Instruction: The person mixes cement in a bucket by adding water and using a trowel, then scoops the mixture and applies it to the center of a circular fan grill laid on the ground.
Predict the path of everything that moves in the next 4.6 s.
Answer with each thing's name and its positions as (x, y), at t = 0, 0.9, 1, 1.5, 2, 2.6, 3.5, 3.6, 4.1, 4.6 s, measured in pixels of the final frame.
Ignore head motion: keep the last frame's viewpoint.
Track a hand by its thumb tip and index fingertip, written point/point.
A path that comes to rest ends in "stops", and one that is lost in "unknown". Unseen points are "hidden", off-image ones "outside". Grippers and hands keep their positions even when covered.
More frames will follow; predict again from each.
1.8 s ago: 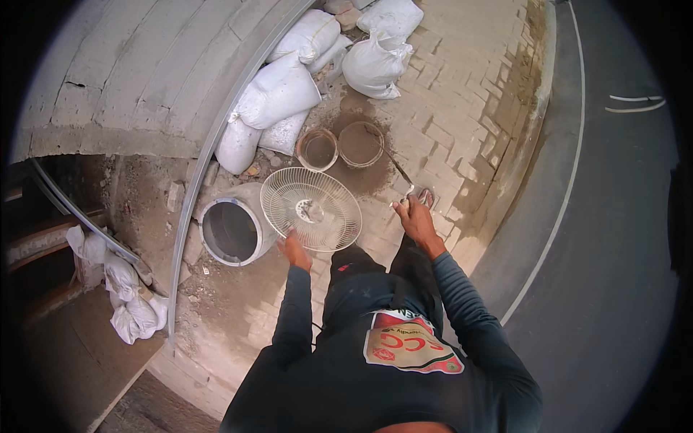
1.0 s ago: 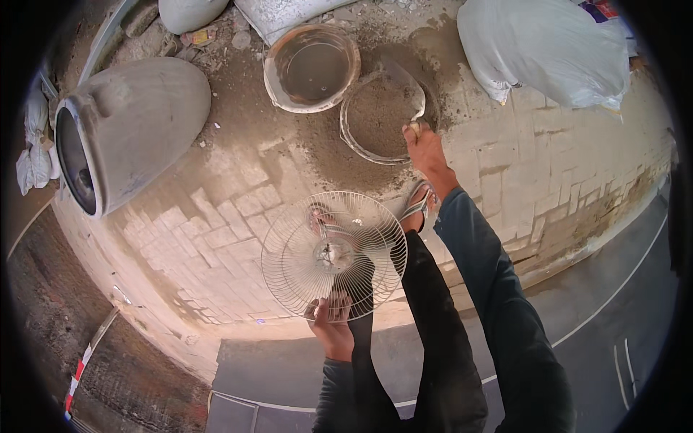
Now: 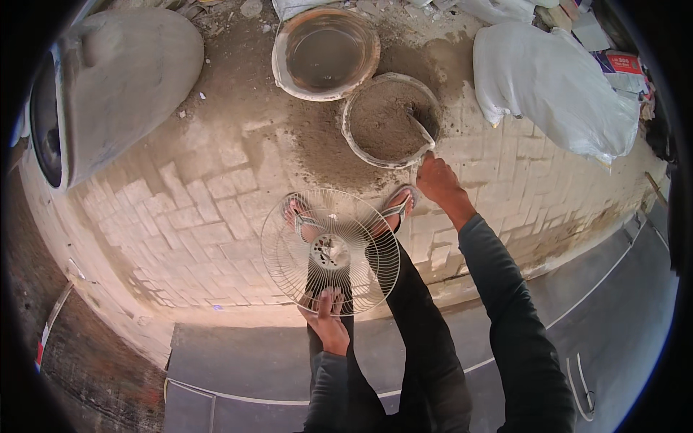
white wire fan grill: (330, 252) (330, 250) (327, 250) (325, 251) (323, 249) (319, 245) (314, 247) (317, 246) (302, 248) (249, 202)
wooden-handled trowel: (423, 134) (401, 129) (401, 132) (395, 119) (420, 107) (392, 127) (420, 103) (423, 107) (437, 144) (449, 130)
left hand: (324, 294)/(308, 290) (325, 290)/(311, 289) (325, 292)/(309, 291) (325, 292)/(309, 291) (322, 291)/(305, 289) (319, 289)/(302, 286) (314, 288)/(298, 287) (314, 287)/(299, 285) (289, 297)/(281, 293) (221, 269)/(229, 253)
right hand: (422, 169)/(430, 159) (416, 157)/(417, 153) (418, 162)/(419, 155) (408, 152)/(407, 149) (423, 136)/(426, 131) (407, 157)/(411, 149) (434, 144)/(435, 138) (425, 138)/(427, 133) (440, 188)/(448, 173) (450, 162)/(452, 155)

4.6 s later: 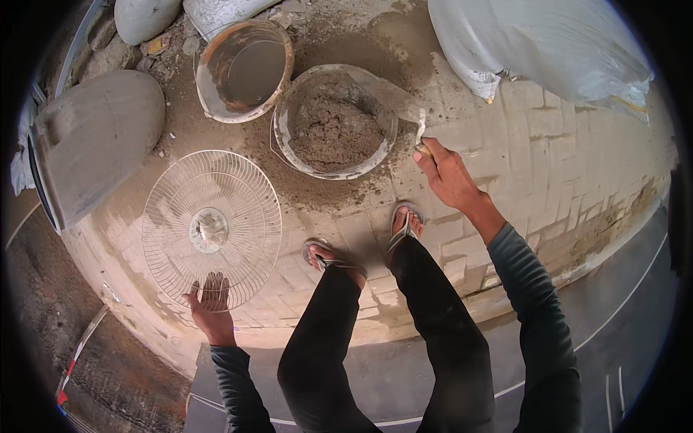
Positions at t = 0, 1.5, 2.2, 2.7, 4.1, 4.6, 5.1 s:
white wire fan grill: (210, 229) (216, 183) stops
wooden-handled trowel: (410, 114) (432, 100) (449, 117) (352, 124) (368, 105) (341, 100) (346, 86)
grey bucket of cement mix: (336, 121) (336, 121) (337, 225) (265, 278) (260, 257) (262, 255) (260, 249)
left hand: (183, 293)/(198, 278) (258, 146)/(251, 141) (247, 244)/(251, 266) (223, 302)/(232, 315) (202, 289)/(218, 297) (208, 294)/(224, 302) (210, 288)/(224, 297)
right hand: (419, 155)/(424, 146) (437, 120)/(439, 131) (450, 127)/(448, 141) (362, 136)/(370, 148) (380, 124)/(387, 131) (363, 107)/(374, 104) (367, 108)/(369, 96)

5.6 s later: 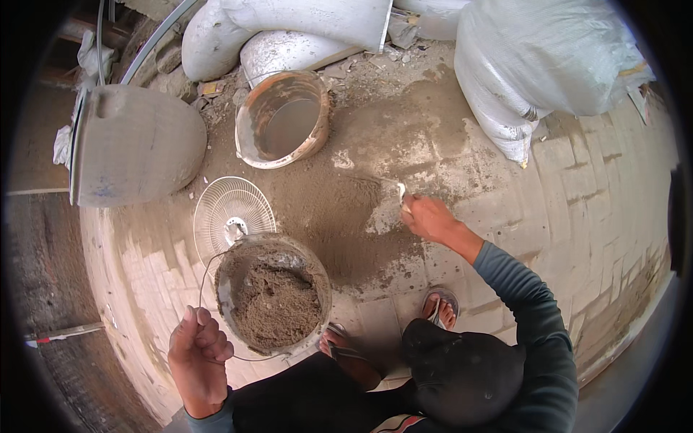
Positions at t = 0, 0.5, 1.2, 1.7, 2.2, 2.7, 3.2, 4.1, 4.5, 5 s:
wooden-handled trowel: (393, 188) (416, 197) (450, 217) (375, 189) (364, 170) (401, 210) (410, 201) (359, 223) (466, 153) (475, 107)
grey bucket of cement mix: (273, 294) (358, 190) (418, 126) (403, 128) stops
left hand: (186, 306)/(201, 324) (245, 140)/(277, 171) (392, 74)/(392, 91) (280, 225)/(280, 224) (289, 178)/(289, 176) (319, 162)/(313, 158) (309, 218)/(302, 200) (389, 283)/(392, 262) (387, 278)/(393, 266) (387, 274)/(391, 265)
right hand: (412, 199)/(418, 193) (433, 221)/(437, 209) (437, 256)/(448, 243) (390, 219)/(394, 208) (377, 202)/(384, 195) (410, 243)/(417, 233) (421, 216)/(424, 230) (380, 232)/(395, 258) (508, 161)/(497, 203) (477, 141)/(491, 148)

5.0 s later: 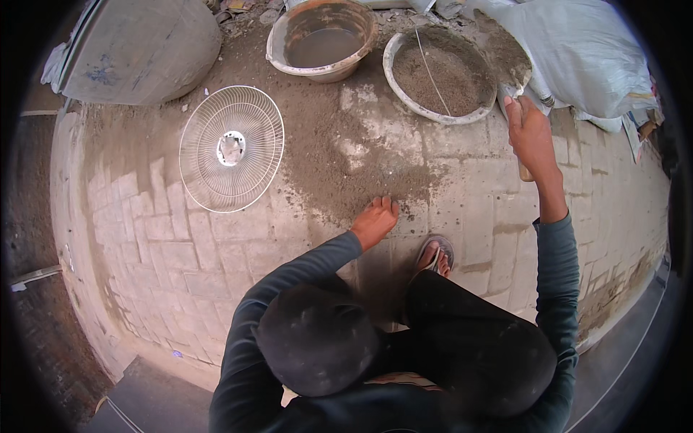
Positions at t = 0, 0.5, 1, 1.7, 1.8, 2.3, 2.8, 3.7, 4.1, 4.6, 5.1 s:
wooden-handled trowel: (511, 74) (476, 196) (357, 184) (511, 107) (505, 85) (512, 89) (529, 79) (380, 113) (402, 127) (365, 171) (493, 73)
left hand: (382, 219)/(388, 210) (246, 249)/(238, 230) (319, 198)/(303, 175) (342, 182)/(331, 152) (354, 177)/(344, 146) (397, 162)/(384, 127) (315, 198)/(287, 181) (335, 161)/(321, 135) (334, 151)/(320, 128) (315, 150)/(308, 129) (344, 159)/(332, 128)
right hand: (508, 99)/(515, 111) (487, 212)/(481, 228) (365, 196)/(371, 212) (532, 134)/(523, 165) (516, 117)/(520, 134) (524, 134)/(530, 128) (539, 136)/(546, 120) (393, 150)/(398, 136) (407, 151)/(411, 160) (375, 177)/(377, 198) (509, 107)/(506, 123)

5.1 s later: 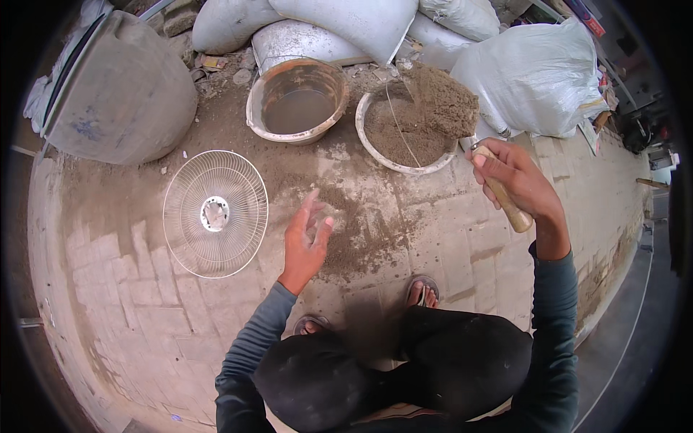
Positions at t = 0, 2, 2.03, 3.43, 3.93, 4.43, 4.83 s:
wooden-handled trowel: (459, 128) (416, 146) (420, 139) (461, 121) (384, 128) (411, 151) (363, 116)
orange water bucket: (297, 102) (297, 102) (297, 102) (322, 77) (292, 85) (296, 92) (298, 89)
left hand: (332, 220)/(317, 192) (288, 130)/(276, 144) (282, 132)/(273, 142) (263, 114)/(253, 107) (254, 123)/(246, 121) (278, 130)/(269, 130) (315, 169)/(309, 171)
right hand: (475, 157)/(473, 169) (430, 156)/(445, 160) (443, 151)/(458, 155) (506, 127)/(511, 136) (395, 115)/(406, 122) (427, 163)/(443, 166) (367, 122)/(381, 122)

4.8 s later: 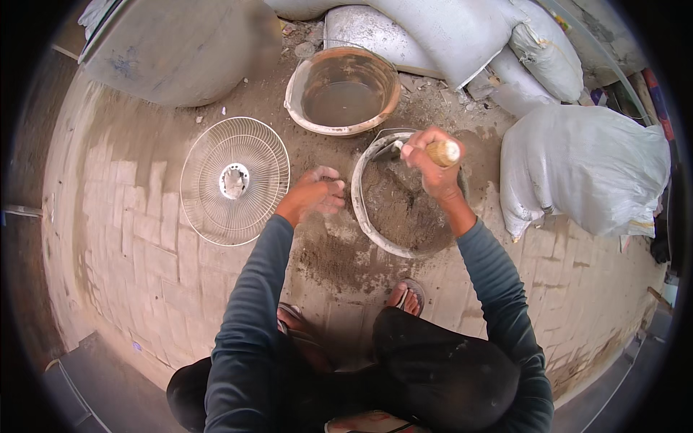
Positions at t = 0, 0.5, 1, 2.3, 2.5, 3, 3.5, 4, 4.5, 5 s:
wooden-handled trowel: (403, 146) (439, 191) (399, 138) (443, 171) (452, 194) (401, 136) (440, 192) (429, 202) (395, 156) (437, 188)
left hand: (339, 176)/(334, 174) (357, 178)/(355, 168) (356, 190)/(352, 165) (348, 185)/(346, 160) (350, 165)/(352, 143) (355, 199)/(348, 177) (353, 171)/(357, 148) (357, 178)/(354, 155) (353, 188)/(356, 169) (312, 116)/(310, 124)
right hand: (405, 153)/(419, 159) (457, 213)/(472, 220) (403, 138)/(417, 143) (472, 178)/(483, 189) (467, 212)/(481, 219) (422, 127)/(434, 134) (450, 210)/(466, 216) (441, 211)/(457, 216) (413, 150)/(425, 154) (446, 206)/(461, 211)

